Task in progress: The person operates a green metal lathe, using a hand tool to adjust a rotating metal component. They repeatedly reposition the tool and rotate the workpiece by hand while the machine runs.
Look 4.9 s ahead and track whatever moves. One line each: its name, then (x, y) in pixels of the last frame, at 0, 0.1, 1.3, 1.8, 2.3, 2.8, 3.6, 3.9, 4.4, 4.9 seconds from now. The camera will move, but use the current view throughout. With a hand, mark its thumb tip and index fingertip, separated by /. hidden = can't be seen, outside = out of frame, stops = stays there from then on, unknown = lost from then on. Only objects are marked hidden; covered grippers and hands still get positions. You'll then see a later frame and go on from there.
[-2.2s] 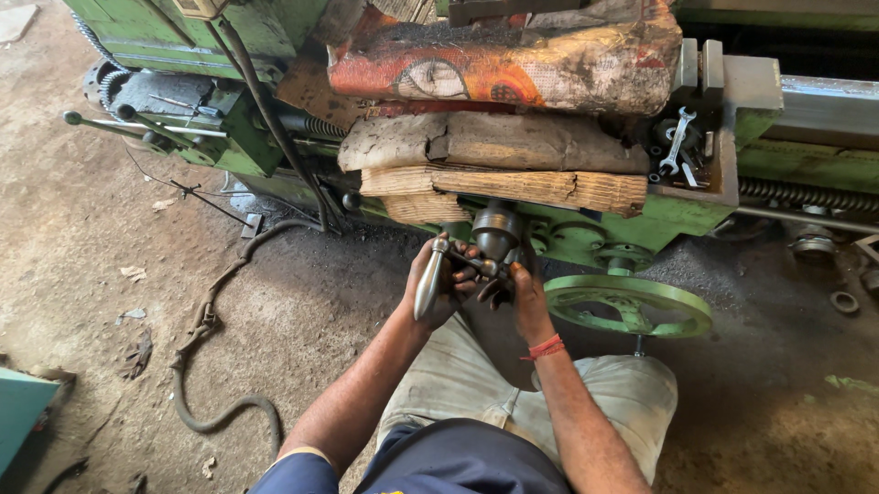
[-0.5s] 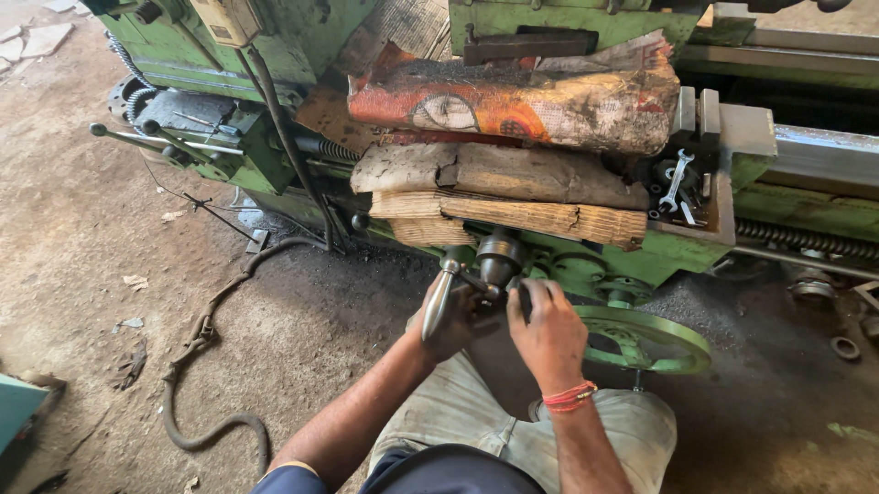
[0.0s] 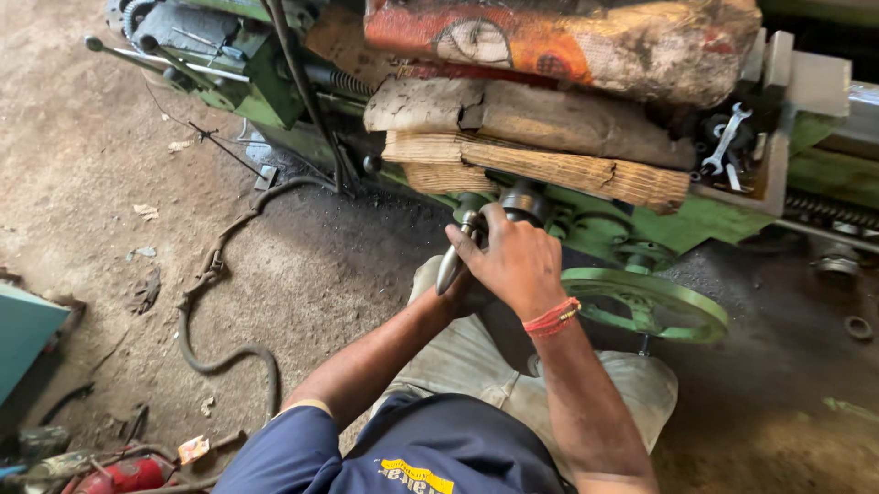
silver lathe crank handle: (455, 255) (456, 257) (464, 270) (466, 269) (470, 267) (476, 267) (481, 265) (484, 266) (489, 266) (492, 266)
left hand: (520, 284)/(527, 259) (516, 261)/(534, 248) (509, 238)/(522, 242) (505, 248)/(521, 239) (504, 245)/(521, 240) (506, 248)/(525, 234) (512, 246)/(524, 241) (513, 248)/(524, 241) (514, 243)/(530, 243) (514, 254)/(528, 250)
right hand: (450, 234)/(486, 226) (450, 229)/(483, 227) (460, 227)/(496, 231) (465, 226)/(498, 233) (470, 224)/(499, 231) (476, 224)/(501, 233) (482, 222)/(502, 230) (484, 222)/(504, 229) (489, 221)/(508, 227) (493, 222)/(506, 228)

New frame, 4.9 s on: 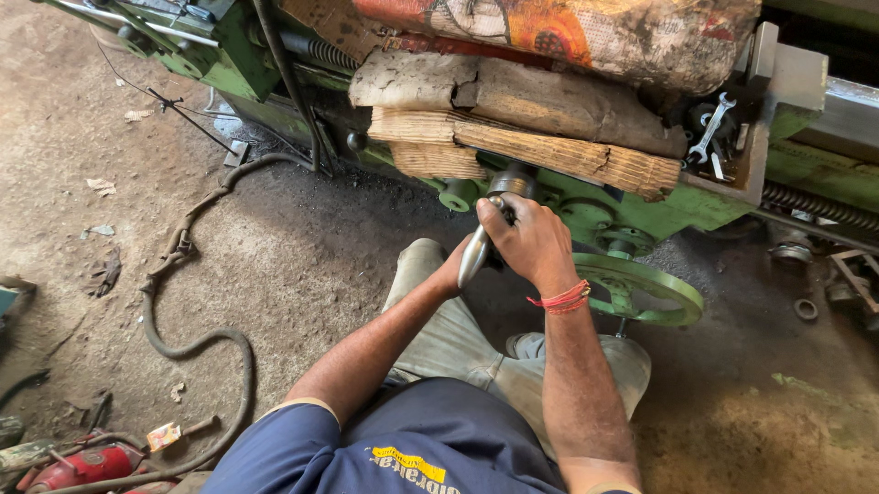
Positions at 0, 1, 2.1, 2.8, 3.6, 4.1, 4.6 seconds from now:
silver lathe crank handle: (477, 250) (484, 251) (495, 252) (500, 252) (504, 255) (508, 257) (509, 261)
right hand: (480, 205)/(492, 211) (492, 204)/(497, 218) (505, 206)/(504, 226) (512, 207)/(509, 229) (517, 211)/(512, 231) (521, 213)/(511, 230) (523, 219)/(505, 232)

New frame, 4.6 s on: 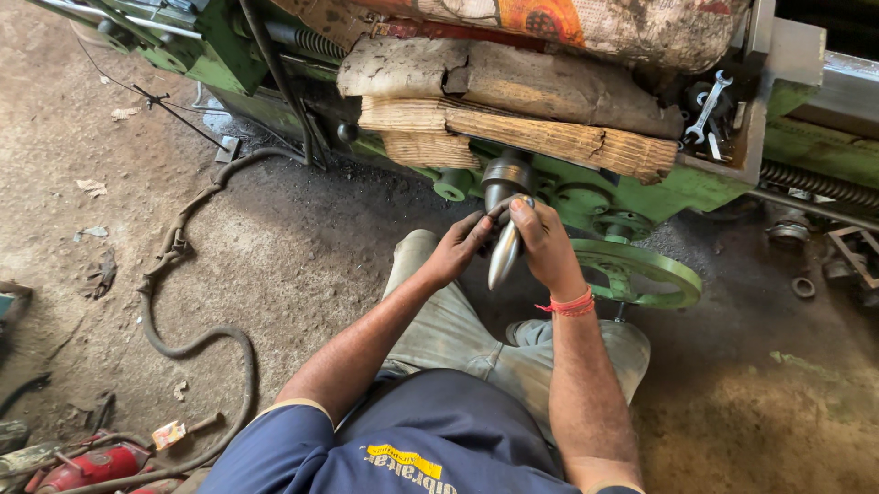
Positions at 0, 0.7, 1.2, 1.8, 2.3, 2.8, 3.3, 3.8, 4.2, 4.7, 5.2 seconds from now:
silver lathe crank handle: (507, 248) (510, 250) (514, 251) (517, 254) (519, 257) (522, 259) (524, 260) (526, 261) (529, 263) stops
right hand: (519, 206)/(502, 220) (524, 205)/(499, 218) (528, 206)/(499, 215) (529, 211)/(498, 218) (526, 211)/(499, 219) (530, 213)/(500, 219) (528, 217)/(500, 220) (530, 211)/(507, 221) (532, 214)/(509, 222) (537, 218)/(508, 221) (540, 218)/(504, 219)

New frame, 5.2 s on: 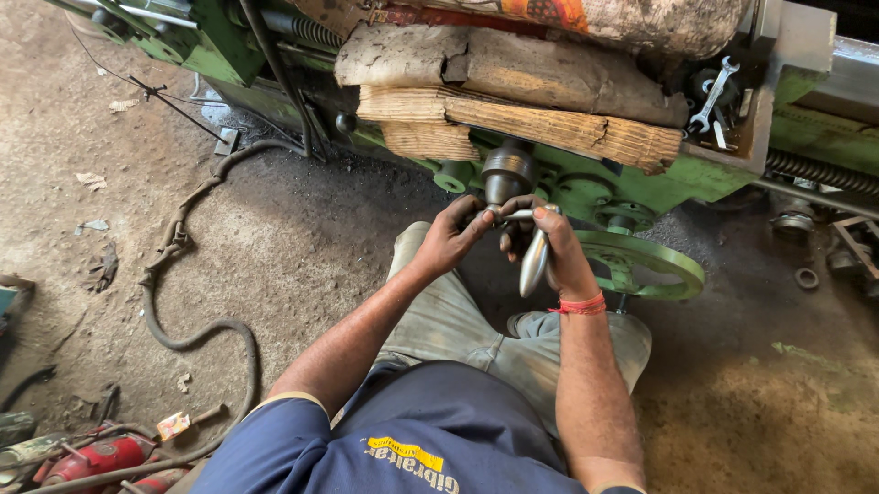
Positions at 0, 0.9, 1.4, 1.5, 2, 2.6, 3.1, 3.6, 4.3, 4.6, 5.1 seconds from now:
left hand: (491, 215)/(486, 213) (488, 216)/(483, 212) (487, 216)/(482, 212) (487, 216)/(482, 212) (482, 211)/(478, 208) (480, 209)/(477, 211) (478, 208)/(477, 209) stops
right hand: (541, 209)/(505, 211) (543, 215)/(505, 214) (544, 216)/(504, 214) (544, 216)/(504, 214) (545, 219)/(507, 213) (546, 221)/(507, 215) (548, 221)/(507, 216) (547, 224)/(505, 216) stops

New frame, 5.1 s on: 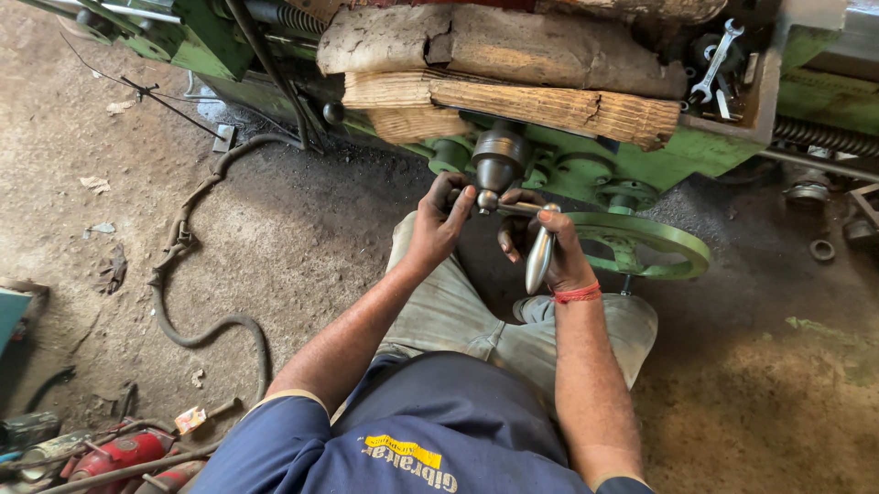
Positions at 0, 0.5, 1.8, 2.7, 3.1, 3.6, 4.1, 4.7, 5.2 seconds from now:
right hand: (546, 213)/(504, 200) (547, 214)/(506, 201) (530, 223)/(508, 204) (537, 219)/(508, 204) (538, 220)/(507, 205) (534, 223)/(505, 209) stops

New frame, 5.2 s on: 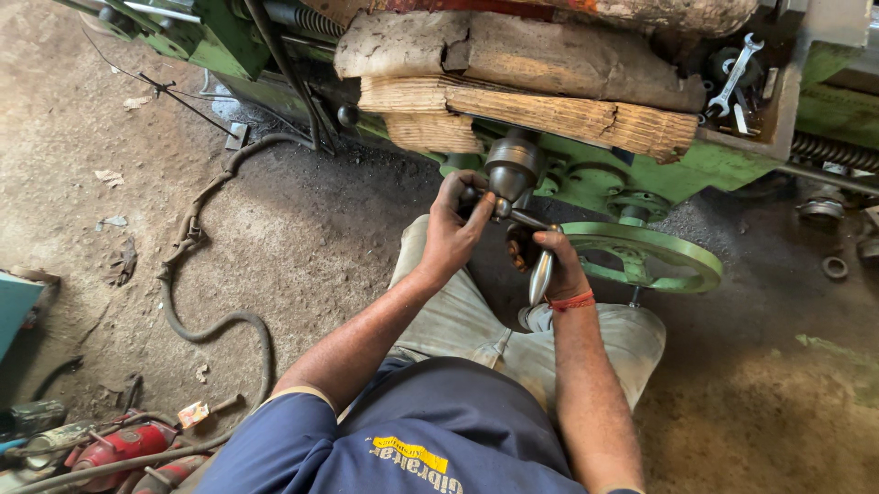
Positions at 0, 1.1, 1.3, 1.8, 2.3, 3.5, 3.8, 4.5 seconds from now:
left hand: (492, 197)/(484, 186) (499, 196)/(489, 181) (500, 198)/(489, 183) (500, 199)/(488, 182) (497, 199)/(484, 182) (458, 201)/(484, 195) (471, 198)/(538, 216) (491, 187)/(562, 194)
right hand: (542, 234)/(515, 221) (540, 231)/(510, 226) (541, 231)/(509, 224) (538, 231)/(505, 222) (533, 230)/(499, 226) (533, 233)/(502, 228) (540, 237)/(522, 222) (502, 187)/(517, 170)

